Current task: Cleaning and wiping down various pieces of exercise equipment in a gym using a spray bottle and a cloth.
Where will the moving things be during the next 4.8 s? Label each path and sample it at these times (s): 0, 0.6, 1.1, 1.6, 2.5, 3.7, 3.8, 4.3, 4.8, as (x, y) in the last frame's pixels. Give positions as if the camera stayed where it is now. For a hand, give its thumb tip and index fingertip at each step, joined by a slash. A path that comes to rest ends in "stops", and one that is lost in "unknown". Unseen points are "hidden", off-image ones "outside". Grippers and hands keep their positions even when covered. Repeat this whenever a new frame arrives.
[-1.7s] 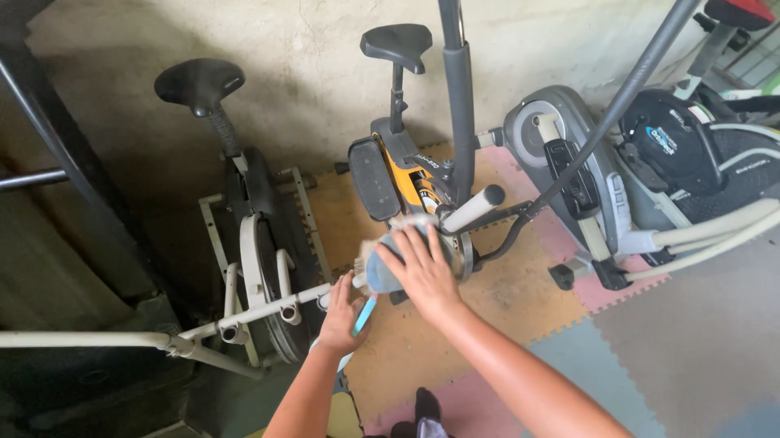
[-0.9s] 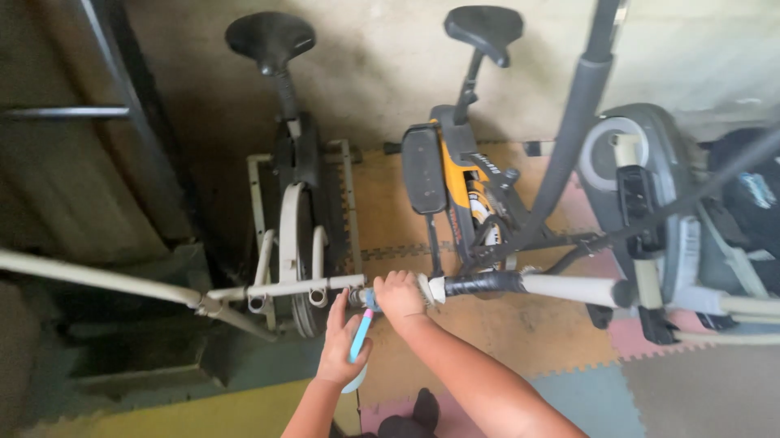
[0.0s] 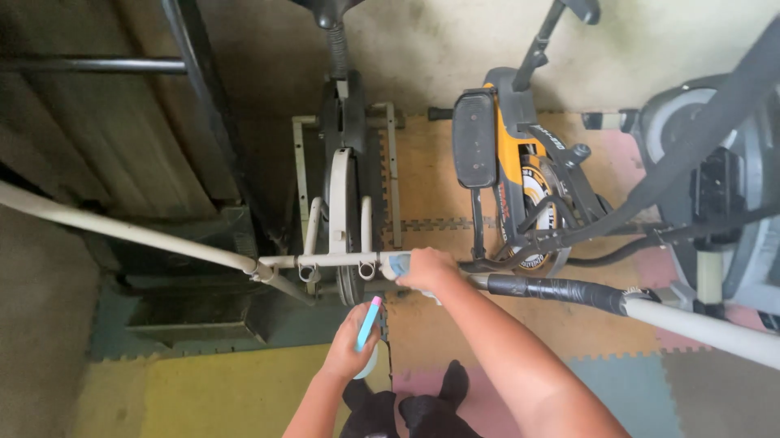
spray bottle with blue and pink nozzle: (366, 336) (346, 332) (326, 332) (297, 296) (291, 276) (294, 259) (286, 262) (251, 259) (257, 267)
blue and beige cleaning cloth: (405, 268) (436, 302) (356, 281) (330, 251) (340, 275) (352, 187) (354, 191) (322, 258) (333, 237)
left hand: (375, 327)/(378, 309) (359, 334)/(364, 304) (347, 333)/(346, 308) (305, 286)/(300, 270) (295, 267)/(295, 253) (303, 255)/(300, 233) (294, 256)/(291, 239) (257, 250)/(256, 240) (275, 262)/(272, 237)
right hand: (400, 283)/(418, 273) (448, 323)/(436, 285) (368, 278)/(367, 279) (319, 279)/(322, 247) (350, 294)/(336, 284) (336, 206)/(339, 187) (340, 210)/(341, 193) (312, 281)/(312, 262) (321, 266)/(321, 240)

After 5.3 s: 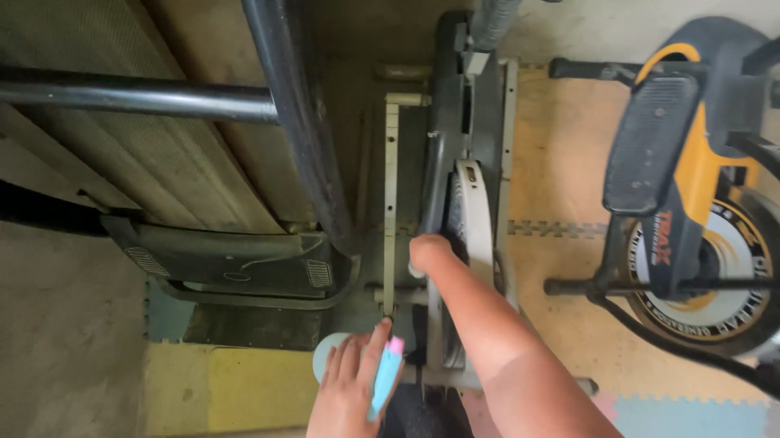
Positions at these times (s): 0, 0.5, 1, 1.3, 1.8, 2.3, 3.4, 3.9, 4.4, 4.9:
spray bottle with blue and pink nozzle: (369, 371) (371, 360) (398, 354) (400, 356) (403, 359) (413, 359) (414, 345) outside outside outside
blue and beige cleaning cloth: (420, 262) (433, 249) (442, 303) (523, 326) (493, 319) (437, 333) (445, 351) (352, 353) (287, 292) outside
left hand: (387, 375)/(379, 323) (394, 362)/(383, 313) (429, 355)/(427, 311) (428, 355)/(432, 317) (431, 357)/(432, 318) (436, 354)/(433, 313) (438, 333)/(438, 295) (274, 434)/(271, 409) (46, 419)/(48, 392) outside
right hand: (420, 258)/(420, 257) (420, 280)/(420, 274) (429, 341)/(419, 312) (502, 354)/(507, 315) (498, 350)/(488, 318) (424, 360)/(429, 326) (443, 365)/(429, 337) (329, 367)/(341, 314) (279, 310)/(299, 278) outside

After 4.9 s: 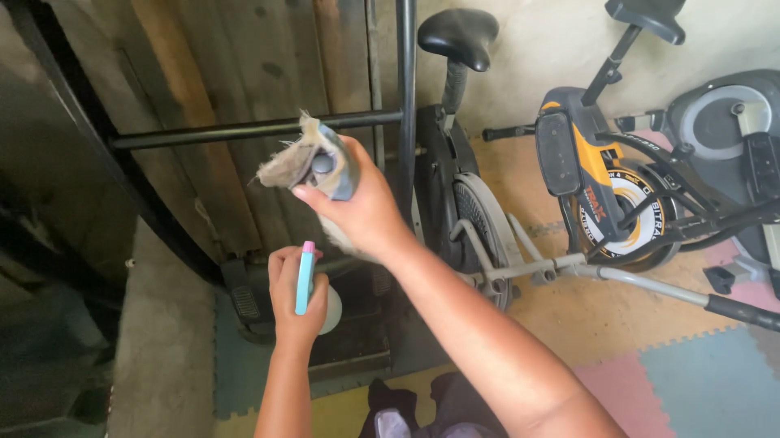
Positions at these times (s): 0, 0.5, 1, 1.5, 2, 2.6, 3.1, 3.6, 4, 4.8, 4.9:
spray bottle with blue and pink nozzle: (312, 291) (340, 326) (397, 324) (448, 357) (444, 363) (434, 344) (426, 359) (471, 344) (518, 320) (551, 257) (546, 255)
blue and beige cleaning cloth: (314, 168) (348, 265) (444, 285) (478, 369) (442, 323) (431, 328) (423, 332) (452, 319) (544, 292) (511, 240) (507, 240)
left hand: (317, 275)/(315, 254) (348, 317)/(351, 293) (405, 323)/(409, 296) (459, 362)/(463, 338) (451, 364)/(453, 341) (436, 346)/(435, 334) (430, 361)/(436, 341) (478, 347)/(479, 323) (528, 321)/(525, 295) (554, 258)/(553, 234) (549, 255)/(548, 233)
right hand: (298, 191)/(319, 144) (355, 278)/(358, 251) (448, 294)/(450, 275) (481, 350)/(477, 352) (454, 318)/(441, 309) (427, 319)/(419, 316) (426, 324)/(419, 319) (478, 316)/(466, 311) (565, 284)/(549, 277) (514, 259)/(501, 245) (506, 255)/(501, 248)

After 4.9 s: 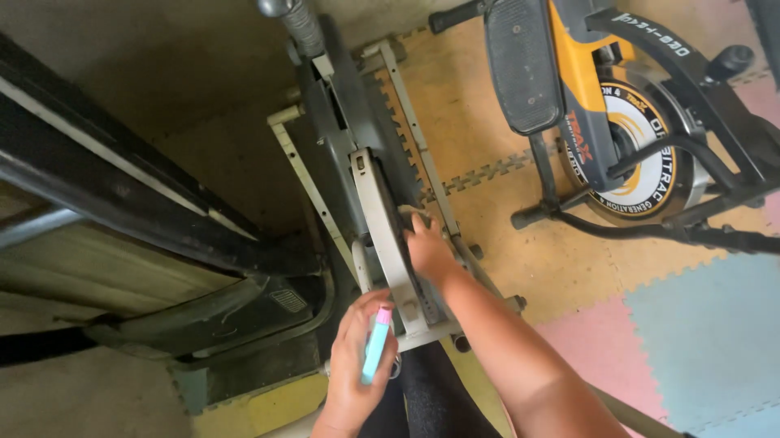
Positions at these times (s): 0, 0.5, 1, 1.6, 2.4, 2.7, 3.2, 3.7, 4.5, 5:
spray bottle with blue and pink nozzle: (375, 347) (348, 332) (324, 307) (333, 298) (327, 230) (317, 215) (316, 218) (321, 221) (277, 251) (278, 258)
blue and beige cleaning cloth: (414, 221) (416, 230) (447, 265) (455, 267) (363, 131) (329, 102) (402, 189) (321, 157) (317, 134) (363, 239)
left hand: (387, 338)/(385, 303) (362, 318)/(353, 289) (337, 302)/(323, 267) (342, 295)/(336, 265) (341, 217)/(324, 199) (333, 204)/(318, 186) (333, 208)/(320, 189) (337, 226)/(322, 191) (289, 238)/(268, 229) (288, 242)/(271, 228)
right hand: (411, 245)/(407, 234) (432, 260)/(417, 229) (457, 287)/(451, 274) (467, 264)/(462, 261) (379, 122)/(378, 117) (346, 132)/(328, 109) (409, 189)/(407, 191) (338, 176)/(316, 165) (304, 173)/(306, 166) (350, 251)/(350, 250)

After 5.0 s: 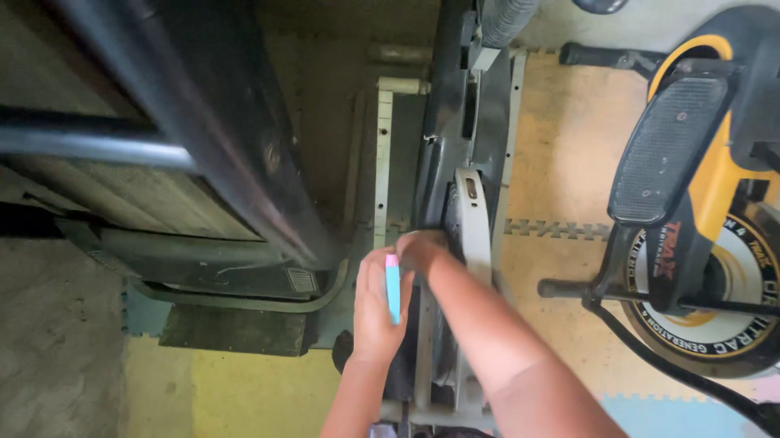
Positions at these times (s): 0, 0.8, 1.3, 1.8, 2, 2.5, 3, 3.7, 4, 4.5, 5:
spray bottle with blue and pink nozzle: (392, 290) (438, 320) (437, 319) (464, 360) (501, 394) outside outside outside outside outside outside
blue and beige cleaning cloth: (420, 243) (495, 264) (464, 167) (494, 291) (513, 314) (601, 433) outside outside outside outside hidden
left hand: (407, 274)/(394, 253) (452, 311)/(448, 286) (457, 321)/(460, 295) (477, 345)/(482, 321) (514, 381)/(530, 361) outside outside outside outside outside outside
right hand: (403, 251)/(403, 250) (476, 308)/(470, 271) (458, 183)/(454, 162) (489, 345)/(475, 300) (506, 341)/(499, 319) outside/(625, 404) outside outside outside outside outside

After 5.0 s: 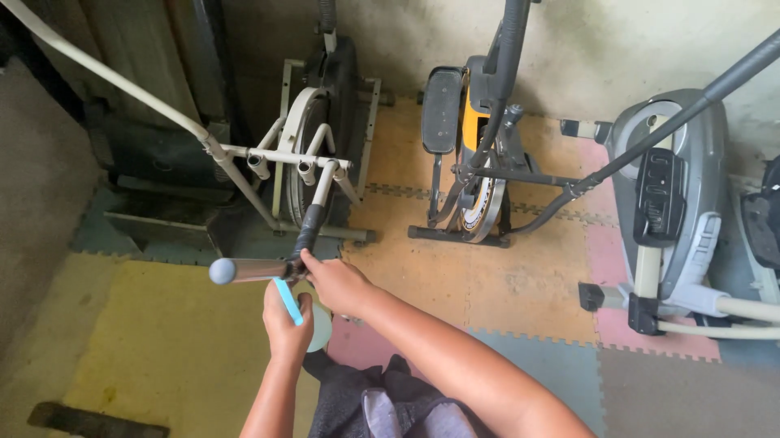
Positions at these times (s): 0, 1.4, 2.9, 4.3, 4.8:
spray bottle with blue and pink nozzle: (300, 311) (387, 188) (320, 67) outside outside
blue and beige cleaning cloth: hidden (403, 138) (355, 27) outside outside
left hand: (303, 294)/(293, 273) (393, 193)/(388, 173) (324, 62)/(318, 42) outside outside
right hand: (320, 276)/(309, 254) (421, 140)/(402, 144) (372, 10)/(357, 16) outside outside

